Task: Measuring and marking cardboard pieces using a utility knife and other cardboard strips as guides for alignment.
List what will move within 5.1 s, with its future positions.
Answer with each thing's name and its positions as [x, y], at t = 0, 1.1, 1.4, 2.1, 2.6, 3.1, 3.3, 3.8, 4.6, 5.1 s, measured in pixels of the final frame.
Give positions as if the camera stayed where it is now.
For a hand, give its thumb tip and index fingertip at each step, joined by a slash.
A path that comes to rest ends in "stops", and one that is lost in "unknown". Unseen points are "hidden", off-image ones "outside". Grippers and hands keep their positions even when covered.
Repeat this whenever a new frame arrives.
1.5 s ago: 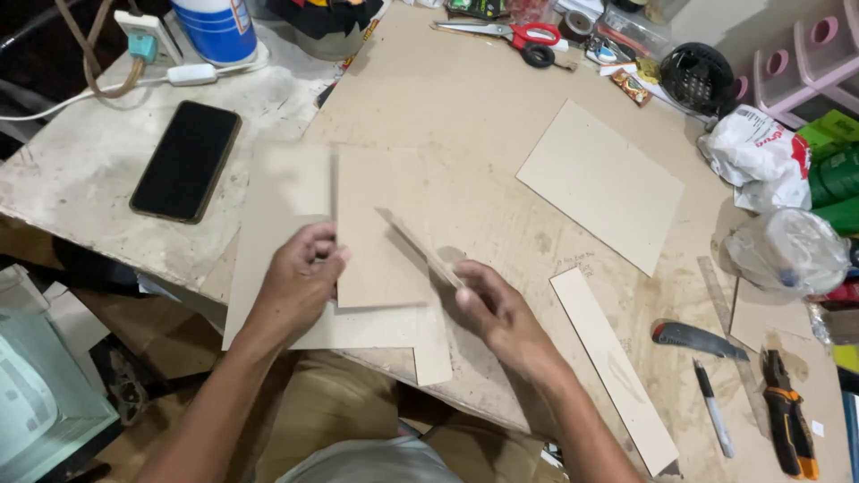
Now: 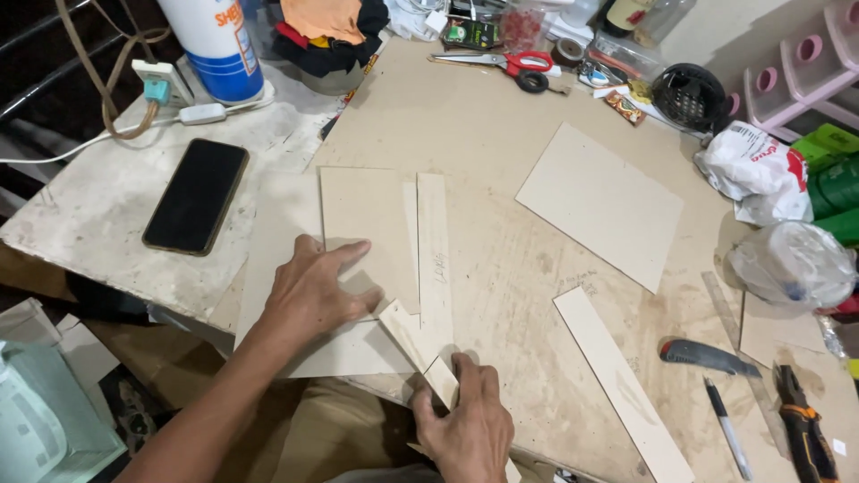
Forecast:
tan rectangular cardboard panel: [365, 235] [428, 253] [427, 255] [427, 255] [439, 256] stops
narrow cardboard strip with black line: [443, 384] [523, 343] [521, 317] [506, 314] [511, 313] [514, 314] stops
left hand: [380, 290]/[365, 245] [432, 314]/[425, 269] [426, 323]/[431, 290] [396, 336]/[403, 292] [408, 335]/[414, 291] [409, 333]/[419, 300] [410, 334]/[422, 302] stops
right hand: [423, 390]/[456, 357] [522, 359]/[519, 326] [495, 328]/[485, 307] [484, 326]/[473, 307] [488, 324]/[478, 306] [491, 324]/[483, 305] stops

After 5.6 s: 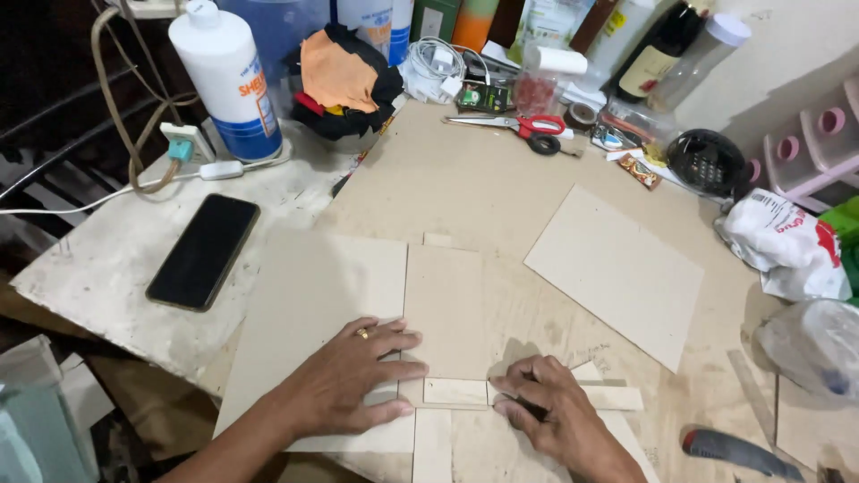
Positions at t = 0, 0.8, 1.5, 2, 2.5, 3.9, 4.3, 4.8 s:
left hand: [407, 409]/[424, 375] [422, 409]/[429, 379] [420, 401]/[429, 376] [421, 399]/[428, 378] [414, 387]/[419, 358] [431, 375]/[414, 349] [534, 271]/[535, 256] [650, 432]/[685, 420]

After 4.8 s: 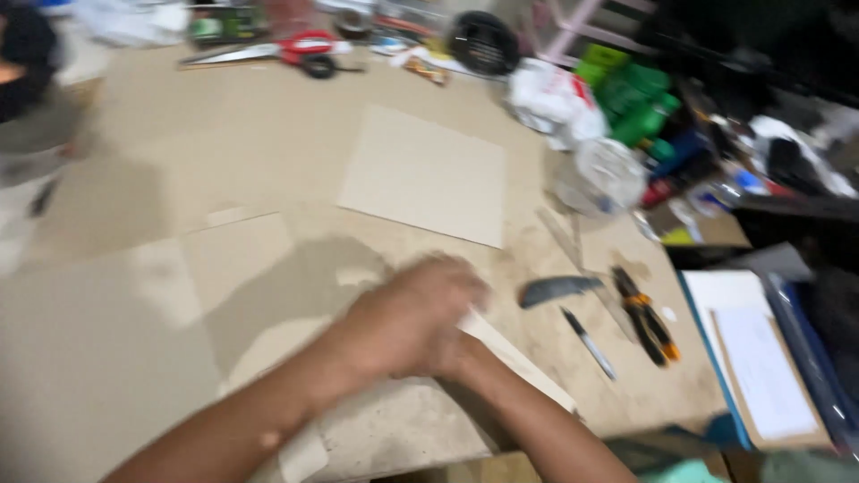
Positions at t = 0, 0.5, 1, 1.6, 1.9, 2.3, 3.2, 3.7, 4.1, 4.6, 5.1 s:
narrow cardboard strip with black line: [367, 340] [371, 344] [406, 330] [448, 314] [471, 304] [374, 337] [366, 336] stops
wide long cardboard strip: [503, 349] [485, 334] [680, 260] [525, 280] [436, 285] [209, 327] [209, 323] stops
left hand: [471, 320]/[493, 297] [559, 339]/[564, 340] [699, 254]/[715, 239] [543, 221]/[547, 220] [433, 234]/[427, 199] [168, 288]/[135, 246] [250, 445]/[244, 361] [254, 438]/[253, 363] [264, 431]/[256, 365] stops
right hand: [356, 354]/[352, 343] [353, 363]/[349, 351] [348, 344]/[356, 332] [354, 363]/[343, 356] [350, 362]/[349, 349] [349, 364]/[339, 348] [344, 360]/[332, 346] stops

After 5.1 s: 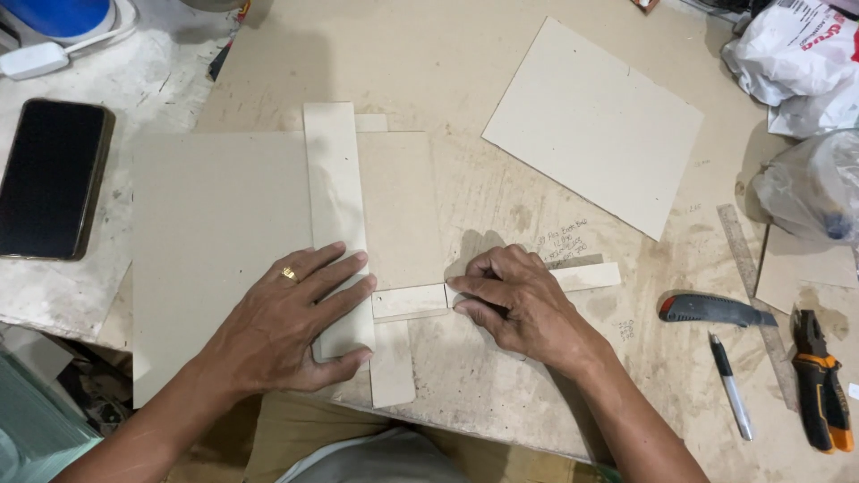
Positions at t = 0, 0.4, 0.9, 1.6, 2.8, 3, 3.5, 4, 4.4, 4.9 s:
narrow cardboard strip with black line: [489, 290] [488, 290] [490, 155] [458, 135] [463, 134] stops
left hand: [364, 351]/[374, 288] [347, 305]/[358, 260] [358, 319]/[357, 189] [337, 299]/[365, 204] [353, 317]/[361, 201] [366, 312]/[365, 201] [320, 264]/[360, 201] [359, 309]/[360, 193] [357, 310]/[360, 194] [355, 317]/[357, 195]
right hand: [456, 307]/[447, 288] [455, 308]/[447, 286] [468, 169]/[458, 149] [435, 151]/[425, 135] stops

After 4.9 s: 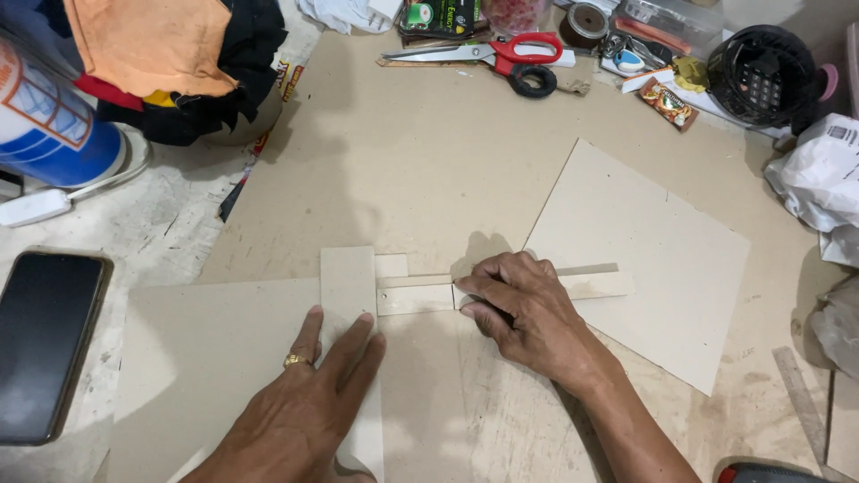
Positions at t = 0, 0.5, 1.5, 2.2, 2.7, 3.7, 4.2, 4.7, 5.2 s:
left hand: [367, 482]/[375, 340] [371, 482]/[375, 342] [356, 459]/[374, 339] [327, 412]/[373, 341] [338, 402]/[374, 343] [356, 410]/[376, 345] [365, 419]/[377, 346] [375, 422]/[378, 346] outside/[376, 337]

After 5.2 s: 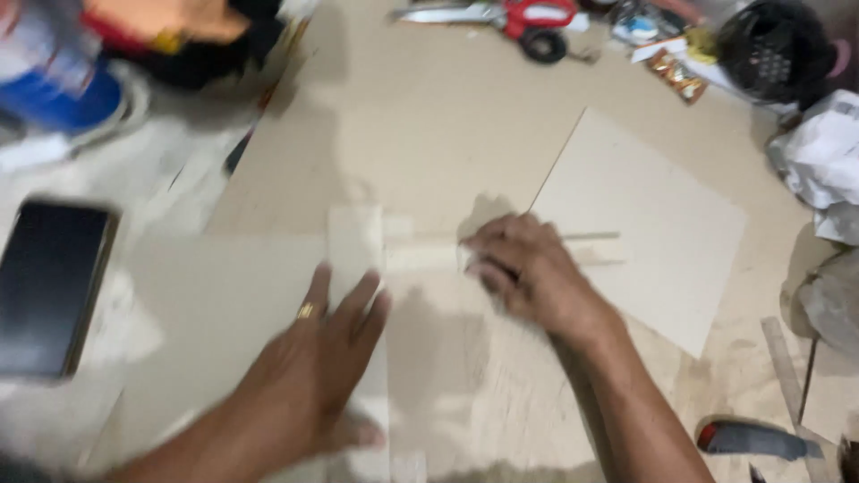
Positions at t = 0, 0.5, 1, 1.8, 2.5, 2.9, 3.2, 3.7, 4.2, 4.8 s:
narrow cardboard strip with black line: [499, 254] [549, 429] [515, 441] [521, 440] [521, 445] [520, 447] [519, 440] [520, 434] stops
left hand: [376, 444]/[379, 295] [384, 443]/[379, 301] [388, 448]/[384, 298] [390, 454]/[376, 343] outside/[384, 347] outside/[387, 347] outside/[384, 348] stops
right hand: [472, 269]/[463, 247] [520, 455]/[510, 418] [482, 462]/[471, 423] [486, 461]/[490, 439] [486, 468]/[482, 442] [484, 467]/[480, 445] [488, 462]/[484, 450] [486, 456]/[491, 442] stops

